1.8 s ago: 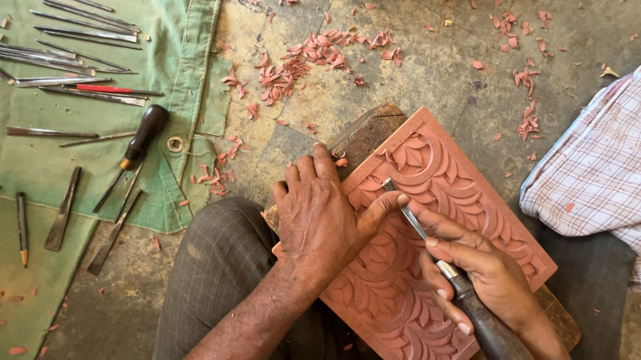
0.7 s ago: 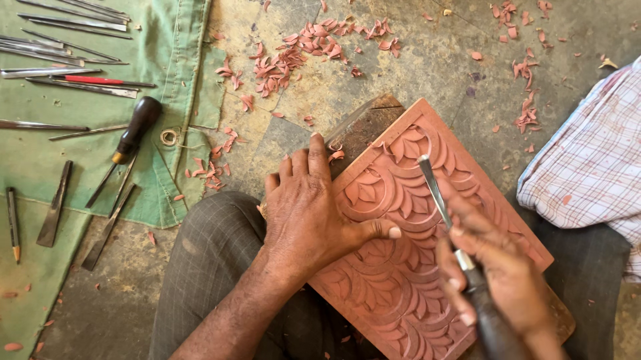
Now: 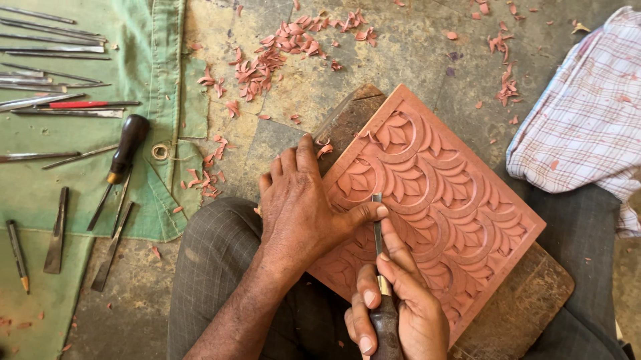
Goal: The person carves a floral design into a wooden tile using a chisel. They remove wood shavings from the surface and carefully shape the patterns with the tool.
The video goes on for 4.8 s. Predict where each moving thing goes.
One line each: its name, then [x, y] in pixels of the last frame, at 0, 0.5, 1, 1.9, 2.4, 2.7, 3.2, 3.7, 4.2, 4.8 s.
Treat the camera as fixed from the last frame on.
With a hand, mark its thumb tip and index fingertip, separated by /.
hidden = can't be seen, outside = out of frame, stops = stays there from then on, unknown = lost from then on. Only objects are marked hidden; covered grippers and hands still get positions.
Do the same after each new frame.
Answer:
chisel with dark wooden handle: [385, 287] [380, 281] [382, 284] [384, 285] [389, 270] [386, 286] [386, 279] [393, 281] [395, 270] [400, 266]
left hand: [383, 216]/[304, 137] [384, 204]/[301, 137] [385, 211]/[300, 135] [384, 212]/[299, 136] [383, 196]/[300, 141] [382, 213]/[298, 133] [385, 204]/[306, 142] [387, 205]/[301, 139] [385, 198]/[305, 144] [383, 196]/[300, 143]
right hand: [387, 262]/[382, 213] [384, 258]/[380, 208] [384, 261]/[380, 212] [386, 260]/[379, 212] [390, 246]/[381, 197] [389, 259]/[380, 209] [388, 253]/[379, 205] [393, 255]/[381, 205] [394, 246]/[379, 199] [398, 240]/[382, 195]

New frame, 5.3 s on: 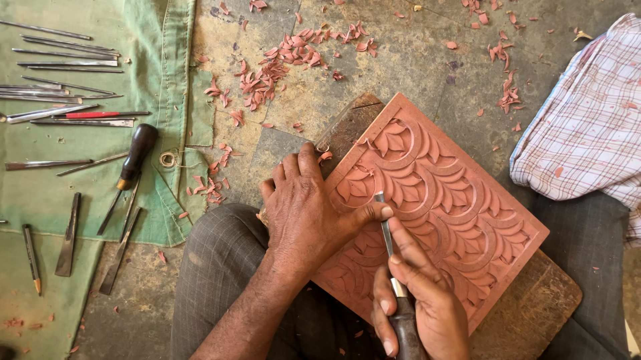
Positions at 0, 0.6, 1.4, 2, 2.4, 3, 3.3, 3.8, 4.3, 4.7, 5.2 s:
chisel with dark wooden handle: [399, 288] [418, 271] [406, 253] [400, 245] [414, 243] [397, 250] [392, 248] [398, 246] [418, 238] [398, 254] [395, 248]
left hand: [392, 217]/[307, 146] [390, 198]/[309, 156] [411, 191]/[335, 111] [411, 181]/[340, 112] [412, 174]/[336, 112] [409, 189]/[336, 113] [408, 187]/[336, 111] [408, 181]/[334, 115] [415, 160]/[334, 120] [408, 194]/[338, 115] [409, 185]/[338, 114]
right hand: [399, 264]/[388, 215] [422, 244]/[403, 195] [417, 225]/[409, 183] [413, 216]/[404, 181] [420, 214]/[409, 172] [409, 226]/[402, 184] [406, 223]/[401, 184] [413, 217]/[404, 177] [424, 206]/[414, 160] [410, 228]/[404, 186] [409, 222]/[402, 188]

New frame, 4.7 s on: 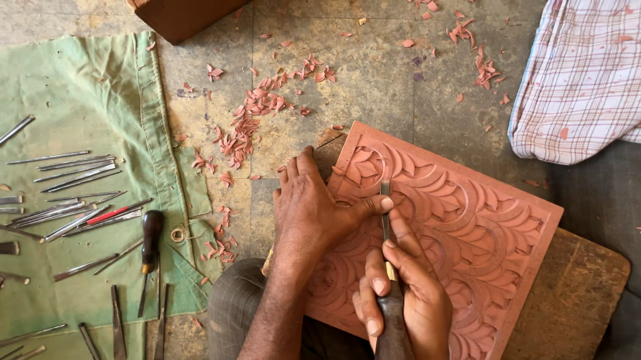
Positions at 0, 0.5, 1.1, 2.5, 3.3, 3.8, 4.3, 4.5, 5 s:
chisel with dark wooden handle: [392, 275] [390, 268] [394, 265] [381, 269] [423, 251] [429, 251] [389, 267] [393, 268] [426, 251]
left hand: [390, 208]/[303, 150] [387, 200]/[303, 150] [384, 192]/[305, 156] [386, 203]/[311, 152] [389, 185]/[310, 162] [395, 203]/[312, 156] [391, 198]/[311, 154] [390, 194]/[311, 157] [387, 182]/[311, 161]
right hand: [394, 246]/[384, 201] [392, 239]/[387, 202] [394, 236]/[386, 195] [388, 239]/[385, 201] [410, 220]/[388, 178] [421, 219]/[403, 168] [390, 236]/[391, 197] [391, 234]/[391, 192] [410, 224]/[392, 180]

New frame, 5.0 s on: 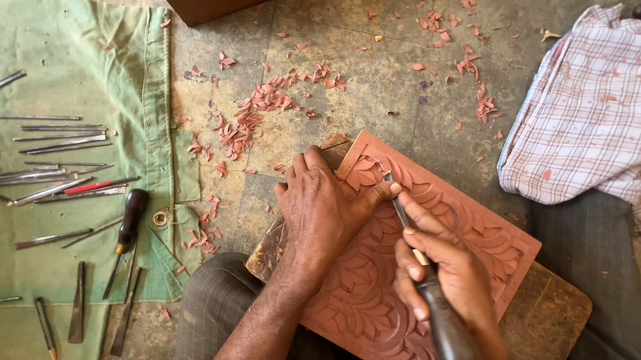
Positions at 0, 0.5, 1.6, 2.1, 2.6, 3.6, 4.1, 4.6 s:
chisel with dark wooden handle: [424, 264] [466, 207] [392, 273] [406, 270] [437, 258] [415, 279] [421, 271] [466, 243]
left hand: [397, 194]/[323, 163] [406, 202]/[322, 164] [397, 205]/[325, 161] [398, 199]/[325, 161] [397, 190]/[324, 166] [403, 209]/[324, 164] [400, 199]/[324, 167] [404, 188]/[326, 171]
right hand: [413, 236]/[398, 193] [448, 176]/[426, 127] [398, 241]/[392, 201] [404, 239]/[396, 199] [427, 230]/[402, 191] [413, 252]/[400, 206] [413, 241]/[397, 197] [439, 217]/[407, 185]

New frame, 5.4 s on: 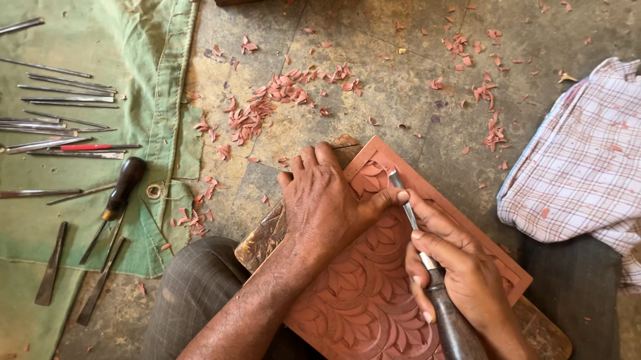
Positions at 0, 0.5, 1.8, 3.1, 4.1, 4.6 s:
chisel with dark wooden handle: [431, 266] [458, 254] [439, 269] [513, 236] [473, 262] [481, 247]
right hand: [426, 241]/[407, 197] [438, 228]/[407, 191] [428, 242]/[404, 196] [484, 207]/[435, 170] [446, 232]/[414, 195] [446, 215]/[405, 188]

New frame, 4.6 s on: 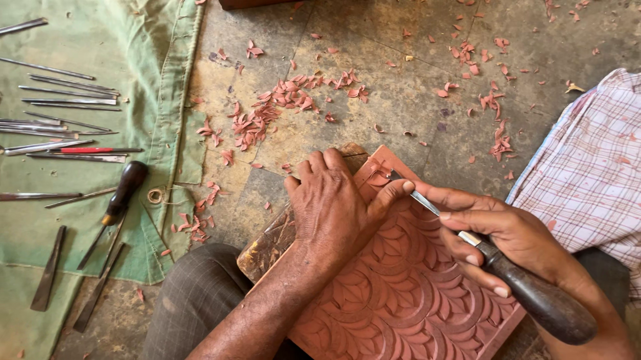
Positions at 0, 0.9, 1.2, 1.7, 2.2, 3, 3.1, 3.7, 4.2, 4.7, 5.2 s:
chisel with dark wooden handle: [483, 247] [487, 243] [489, 230] [451, 252] [475, 264] [431, 283] [428, 284] [430, 283] [440, 277] [447, 273] [454, 271]
left hand: [413, 193]/[340, 167] [410, 187]/[343, 160] [405, 183]/[337, 169] [379, 183]/[331, 160] [383, 173]/[378, 166] [413, 214]/[314, 145] [412, 215]/[319, 153] [407, 214]/[335, 173] [409, 205]/[336, 169] stops
right hand: [448, 216]/[407, 189] [454, 212]/[413, 189] [451, 201]/[411, 182] [428, 220]/[394, 184] [472, 231]/[443, 185] [428, 257]/[411, 217] [425, 256]/[412, 215] [425, 254]/[407, 212] [432, 248]/[412, 206] [434, 245]/[409, 202] [438, 240]/[408, 201]

